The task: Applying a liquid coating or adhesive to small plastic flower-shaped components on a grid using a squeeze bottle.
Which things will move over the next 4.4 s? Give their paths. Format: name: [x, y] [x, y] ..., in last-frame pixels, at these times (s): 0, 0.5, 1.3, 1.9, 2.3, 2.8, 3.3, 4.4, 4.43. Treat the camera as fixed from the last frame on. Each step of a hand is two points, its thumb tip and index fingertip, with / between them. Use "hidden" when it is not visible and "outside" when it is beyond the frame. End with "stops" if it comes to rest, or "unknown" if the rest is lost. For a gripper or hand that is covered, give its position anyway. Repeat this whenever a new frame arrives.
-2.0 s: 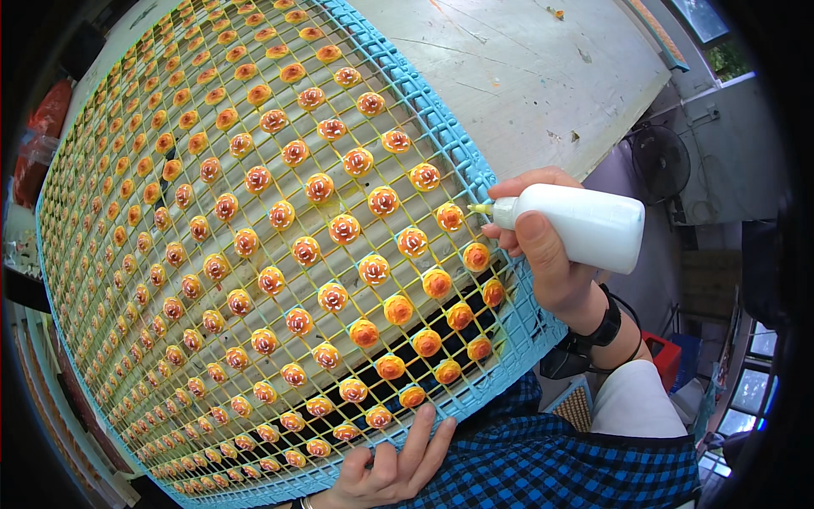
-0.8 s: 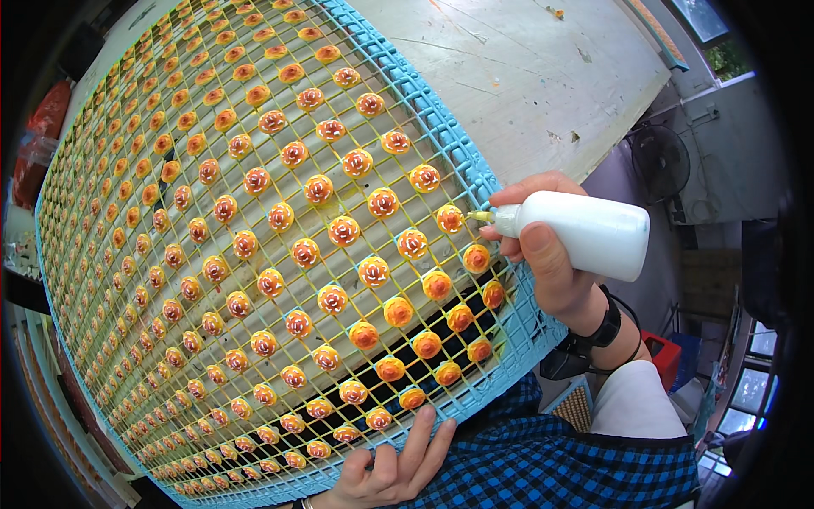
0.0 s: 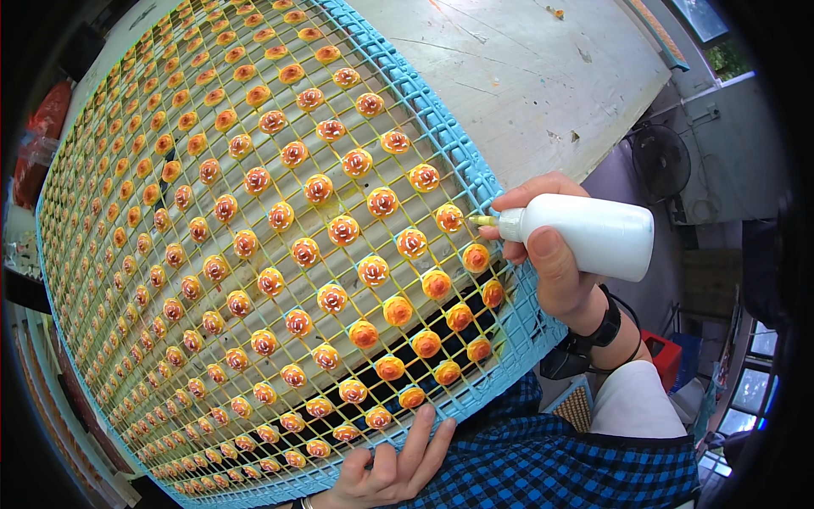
white squeeze bottle: [581, 235] [575, 238] [574, 241] [582, 232] [581, 232] [581, 234] [577, 239] [596, 298] [587, 311]
right hand: [545, 234]/[510, 196] [530, 242]/[504, 203] [509, 244]/[500, 215] [520, 223]/[512, 219] [521, 223]/[511, 217] [537, 229]/[512, 203] [516, 240]/[504, 230] [554, 327]/[510, 263] [533, 342]/[497, 279]

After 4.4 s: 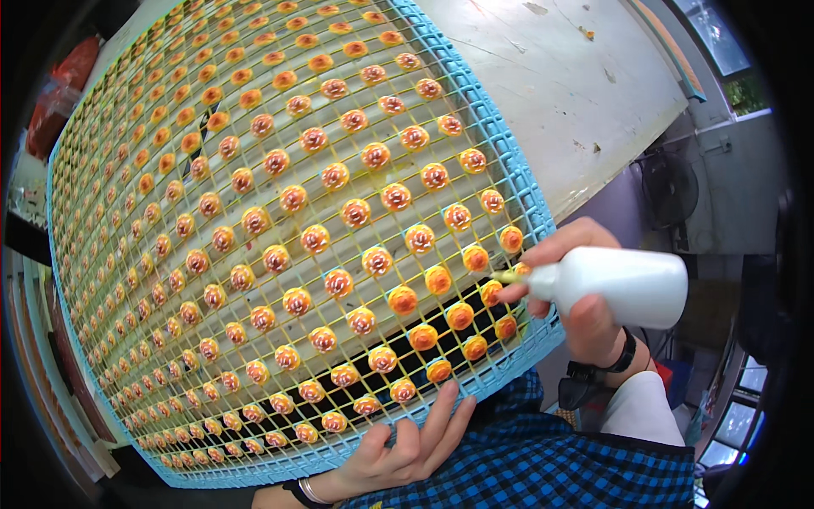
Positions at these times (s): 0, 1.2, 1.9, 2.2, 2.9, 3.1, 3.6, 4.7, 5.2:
white squeeze bottle: [616, 285] [519, 319] [519, 327] [519, 326] [536, 321] [529, 323] [545, 317] [546, 312] [543, 308]
right hand: [572, 307]/[535, 256] [446, 338]/[444, 297] [456, 354]/[449, 291] [450, 349]/[447, 303] [469, 345]/[460, 300] [474, 351]/[460, 294] [471, 341]/[467, 297] [471, 328]/[467, 294] [469, 321]/[465, 296]

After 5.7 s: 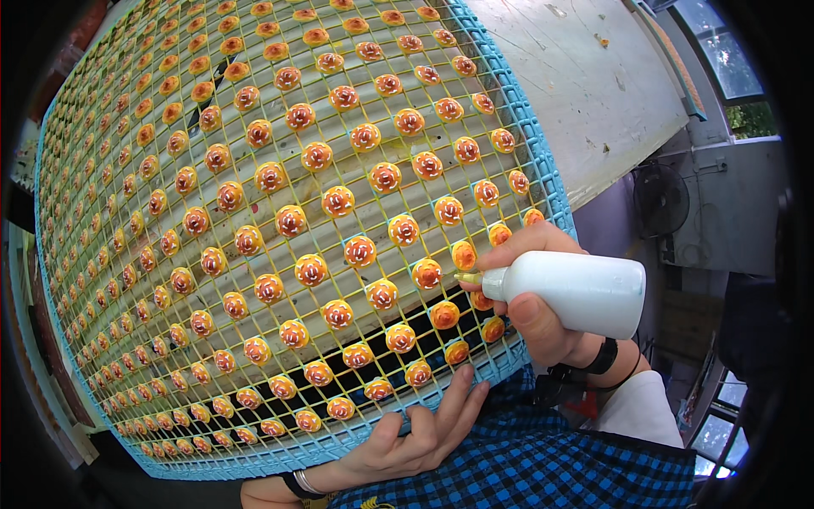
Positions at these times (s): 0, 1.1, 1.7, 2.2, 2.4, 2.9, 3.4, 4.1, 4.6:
white squeeze bottle: [570, 291] [565, 289] [558, 297] [563, 292] [565, 291] [565, 296] [561, 297] [559, 303] [556, 305]
right hand: [500, 301]/[490, 275] [489, 299]/[485, 268] [478, 317]/[478, 285] [489, 309]/[480, 271] [489, 307]/[483, 275] [495, 314]/[487, 283] [492, 315]/[484, 284] [488, 324]/[481, 280] [485, 327]/[477, 282]

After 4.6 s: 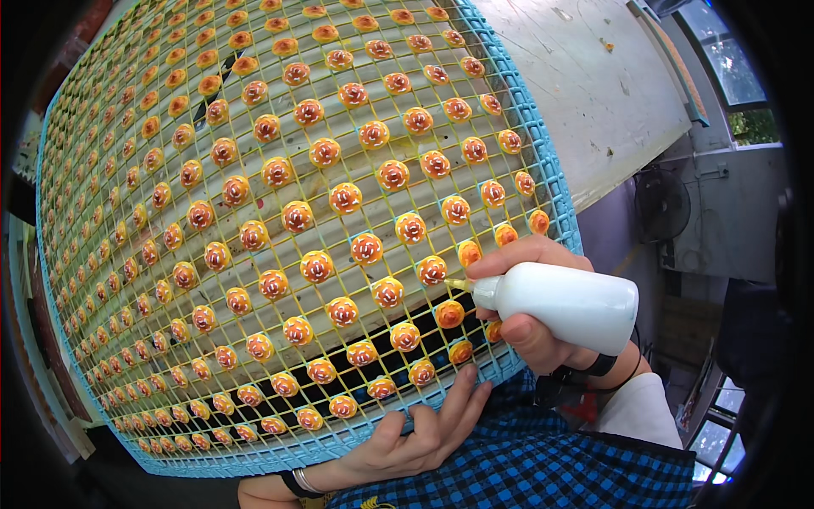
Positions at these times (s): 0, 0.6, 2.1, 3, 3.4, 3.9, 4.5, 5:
white squeeze bottle: [562, 305] [571, 298] [593, 282] [592, 279] [599, 274] [595, 273] [597, 267] [594, 266]
right hand: [491, 326]/[483, 282] [503, 316]/[493, 284] [525, 293]/[517, 259] [528, 290]/[520, 262] [553, 285]/[527, 253] [533, 282]/[525, 270] [560, 277]/[529, 244] [553, 271]/[527, 240]

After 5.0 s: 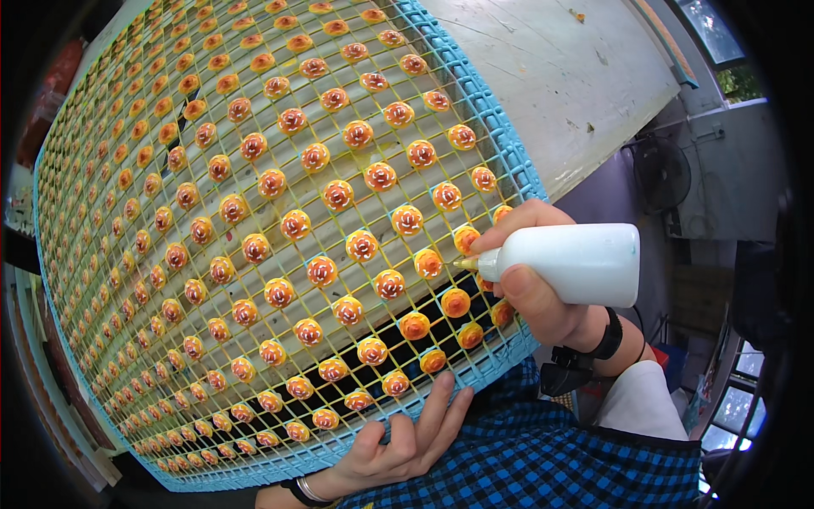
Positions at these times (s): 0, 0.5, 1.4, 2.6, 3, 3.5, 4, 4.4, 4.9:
right hand: [511, 276]/[490, 241] [480, 274]/[487, 260] [478, 285]/[478, 264] [483, 291]/[481, 274] [487, 279]/[482, 263] [493, 280]/[488, 268] [493, 278]/[490, 274] [489, 284]/[492, 285] [491, 280]/[495, 275]

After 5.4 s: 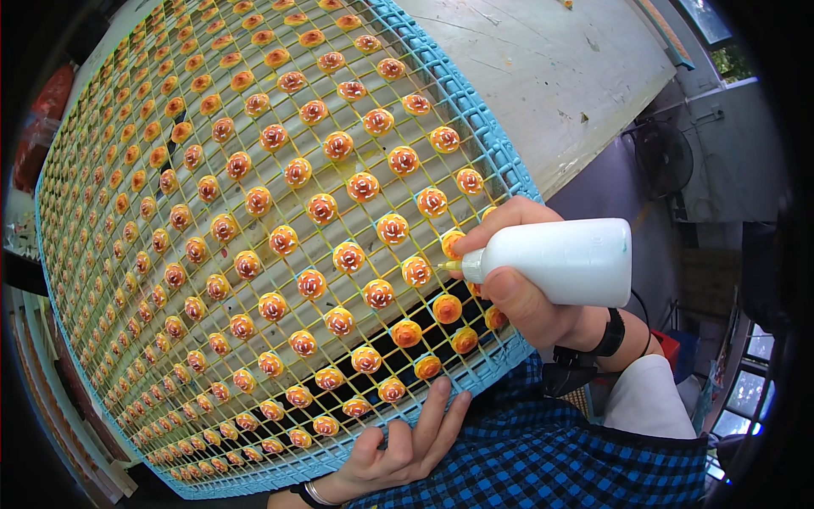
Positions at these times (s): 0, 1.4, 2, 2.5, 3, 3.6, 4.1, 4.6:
white squeeze bottle: [552, 262] [640, 255] [563, 214] [617, 207] [623, 230] [583, 236] [582, 242] [577, 243]
right hand: [473, 284]/[478, 273] [636, 238]/[561, 208] [522, 216]/[482, 203] [581, 205]/[544, 188] [615, 228]/[550, 195] [510, 262]/[505, 228] [512, 264]/[502, 233] [507, 263]/[499, 233]

